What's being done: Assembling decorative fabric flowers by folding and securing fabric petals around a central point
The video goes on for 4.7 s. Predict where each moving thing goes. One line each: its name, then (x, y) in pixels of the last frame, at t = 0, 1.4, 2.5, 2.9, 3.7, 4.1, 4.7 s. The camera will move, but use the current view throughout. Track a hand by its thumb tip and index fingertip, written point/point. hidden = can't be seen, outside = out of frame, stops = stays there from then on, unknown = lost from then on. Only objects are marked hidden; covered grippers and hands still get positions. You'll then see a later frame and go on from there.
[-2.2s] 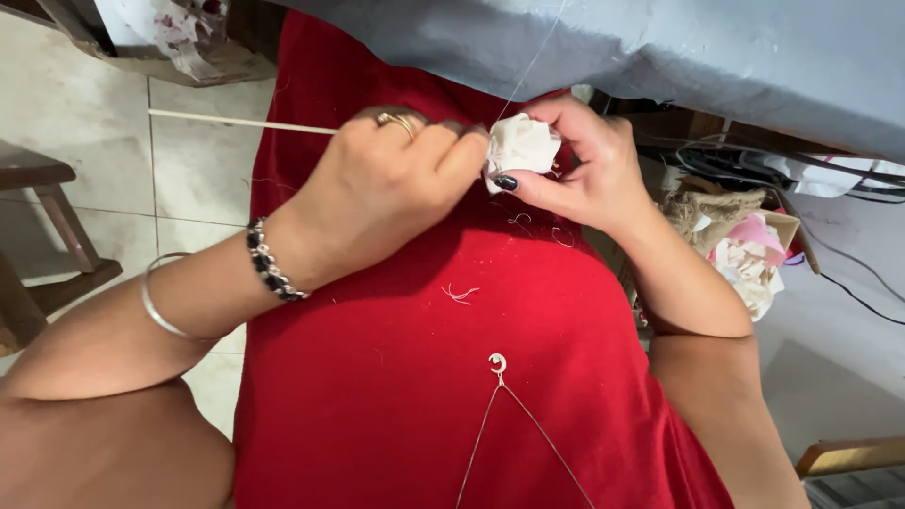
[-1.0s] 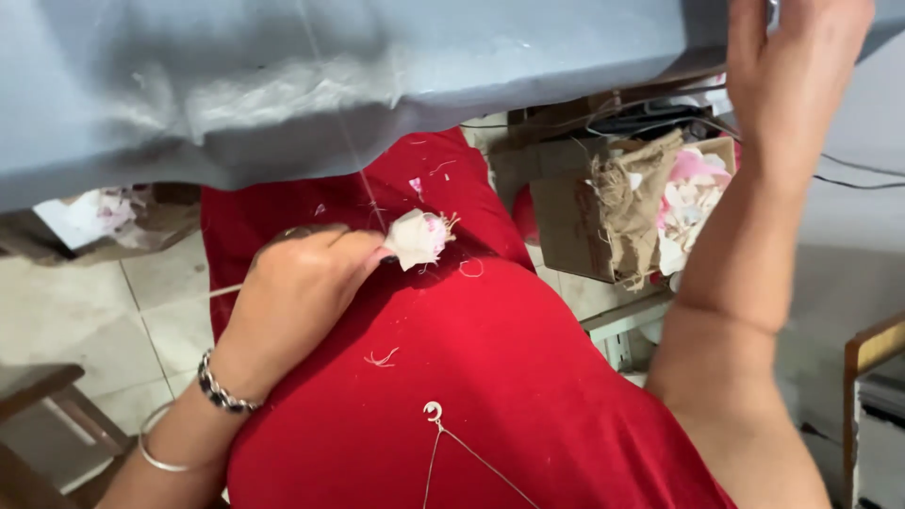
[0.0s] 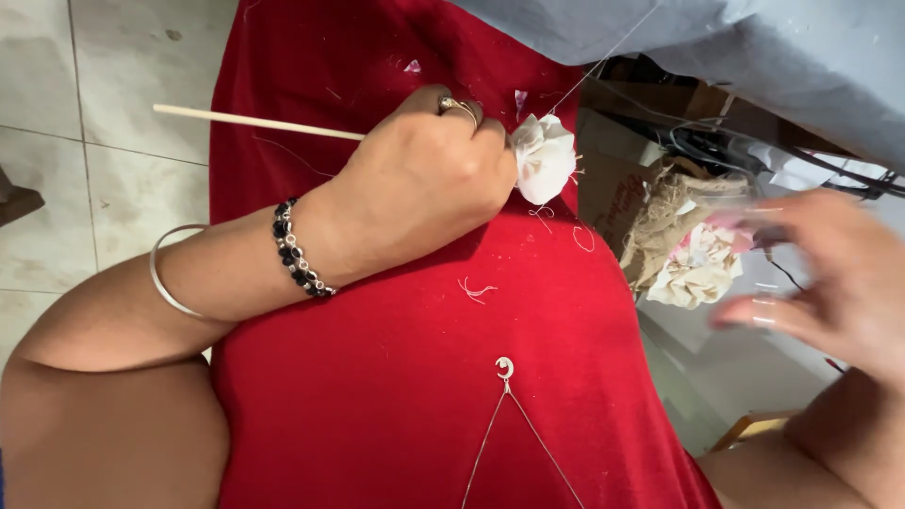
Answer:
cream and pink fabric flower on a stick: (542, 158) (521, 139) (553, 154) (611, 148) (583, 185) (590, 154) (580, 126)
metal scissors: (756, 247) (622, 177) (891, 217) outside stops
left hand: (466, 143)/(462, 186) (457, 141)/(453, 185) (522, 167)/(501, 131) (567, 158)/(593, 133) (561, 189)/(593, 157) (549, 171)/(579, 120) (534, 150)/(559, 93)
right hand: (797, 280)/(820, 217) (676, 222)/(722, 204) (778, 258)/(792, 228) outside (599, 250)/(598, 150) (608, 292)/(826, 256) (577, 172)/(612, 192)

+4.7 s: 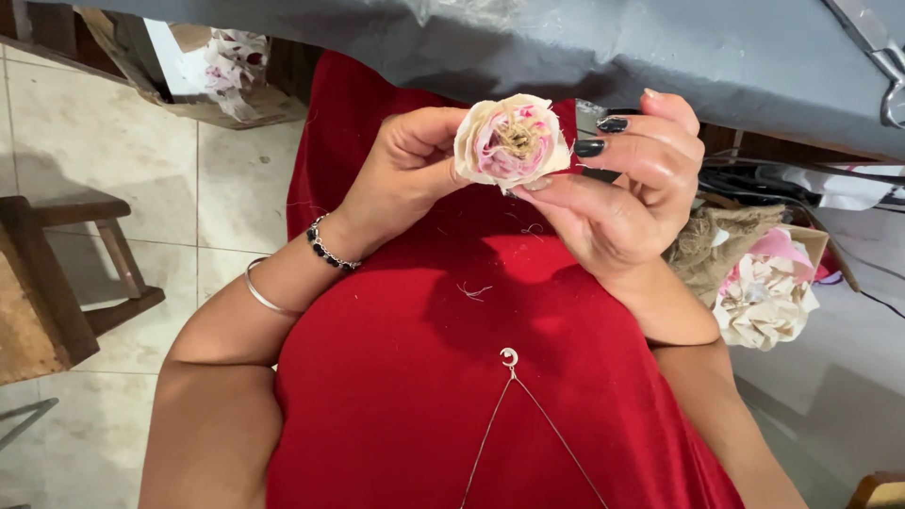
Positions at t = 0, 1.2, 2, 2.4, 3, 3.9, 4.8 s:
cream and pink fabric flower on a stick: (509, 143) (509, 144) (532, 115) (527, 108) (508, 126) (476, 163) (484, 229)
left hand: (484, 168)/(498, 126) (482, 168)/(494, 133) (496, 150)/(504, 109) (492, 152)/(504, 108) (476, 148)/(489, 131) (456, 173)/(471, 168) (459, 206)/(487, 197)
right hand: (511, 174)/(535, 182) (506, 169)/(536, 191) (518, 146)/(551, 167) (514, 153)/(535, 154) (514, 173)/(535, 162) (516, 198)/(519, 219) (540, 200)/(535, 193)

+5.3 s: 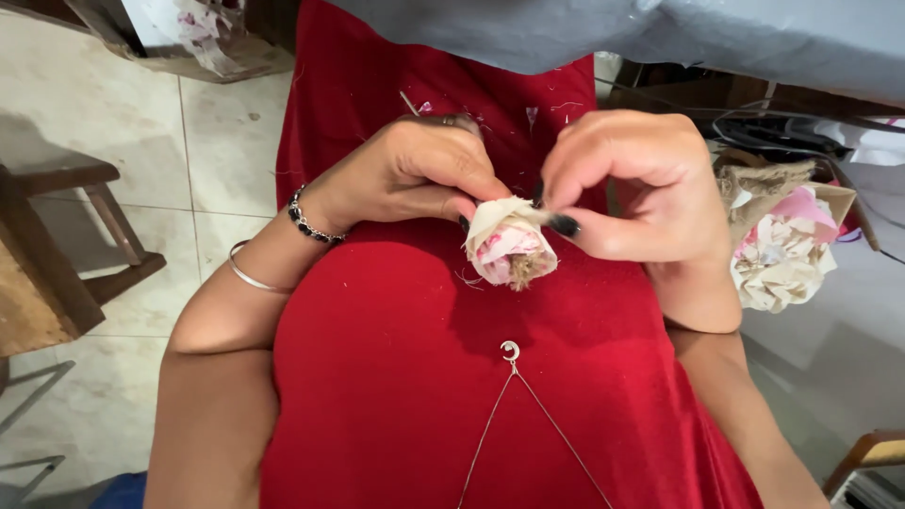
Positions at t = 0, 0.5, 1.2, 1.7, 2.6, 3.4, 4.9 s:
cream and pink fabric flower on a stick: (508, 243) (512, 250) (516, 238) (532, 220) (516, 117) (503, 112) (526, 107)
left hand: (475, 218)/(507, 203) (480, 222)/(516, 217) (482, 215)/(519, 205) (497, 206)/(526, 190) (491, 142)/(490, 96) (481, 136)/(478, 94) (491, 129)/(487, 91)
right hand: (555, 207)/(553, 210) (530, 198)/(517, 201) (528, 186)/(519, 173) (528, 183)/(512, 155) (530, 157)/(539, 161) (510, 152)/(524, 156) (537, 184)/(509, 166)

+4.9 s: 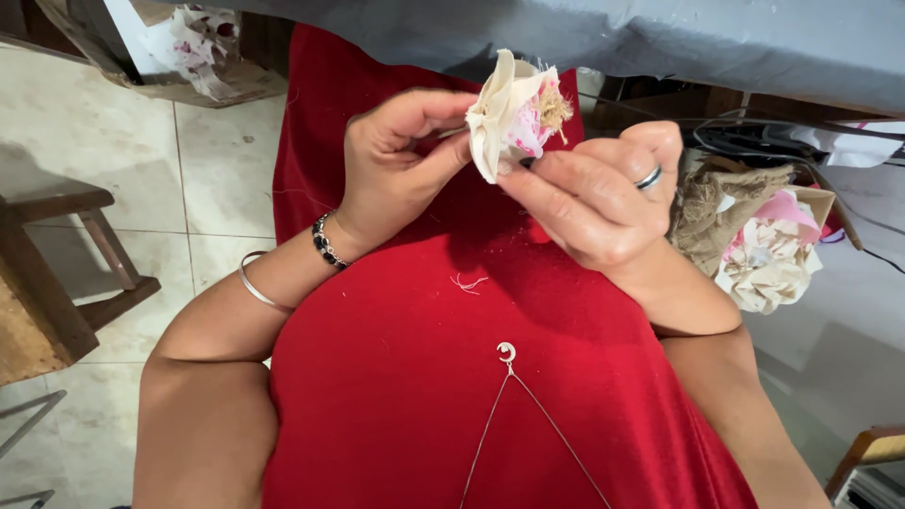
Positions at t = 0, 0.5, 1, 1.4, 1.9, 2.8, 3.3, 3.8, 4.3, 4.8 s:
cream and pink fabric flower on a stick: (515, 116) (511, 128) (489, 213) (497, 250) (499, 256) (504, 245) (508, 244) (508, 253) (505, 250) (495, 231)
left hand: (482, 139)/(477, 103) (480, 143)/(478, 105) (465, 201)/(485, 179) (474, 233)/(512, 218) (479, 237)/(515, 224) (479, 231)/(508, 212) (482, 231)/(514, 214) (486, 236)/(519, 228) (483, 230)/(516, 218) (475, 217)/(500, 201)
right hand: (528, 187)/(501, 171) (520, 169)/(519, 169) (557, 177)/(549, 158) (526, 221)/(517, 216) (543, 222)/(542, 225) (537, 221)/(541, 221) (539, 225)/(540, 218) (523, 216)/(536, 215) (537, 214)/(549, 206) (550, 231)/(550, 228)

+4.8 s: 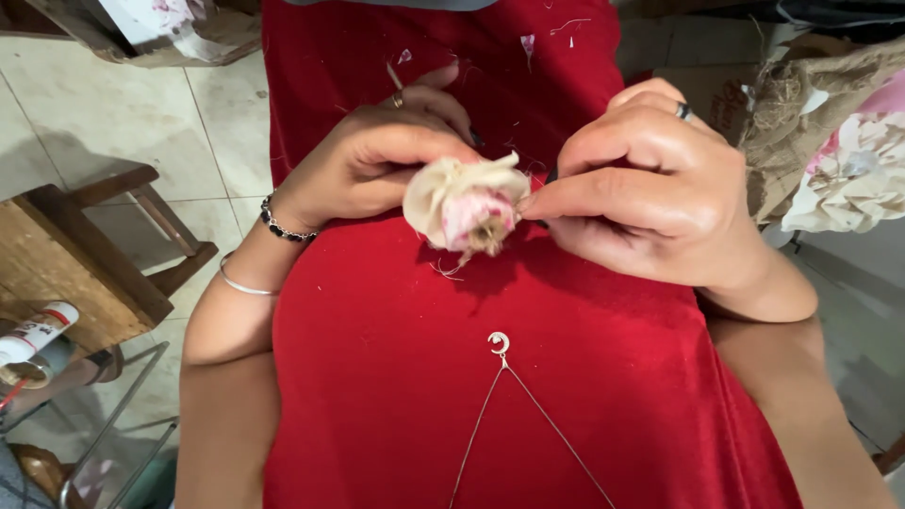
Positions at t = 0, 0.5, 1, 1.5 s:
cream and pink fabric flower on a stick: (467, 202) (456, 170) (463, 160) (468, 167)
left hand: (447, 184)/(477, 160) (434, 160)/(462, 140) (441, 162)/(463, 129) (438, 167)/(468, 142)
right hand: (530, 200)/(527, 197) (504, 137)/(499, 150) (530, 142)/(503, 192) (507, 120)/(531, 160)

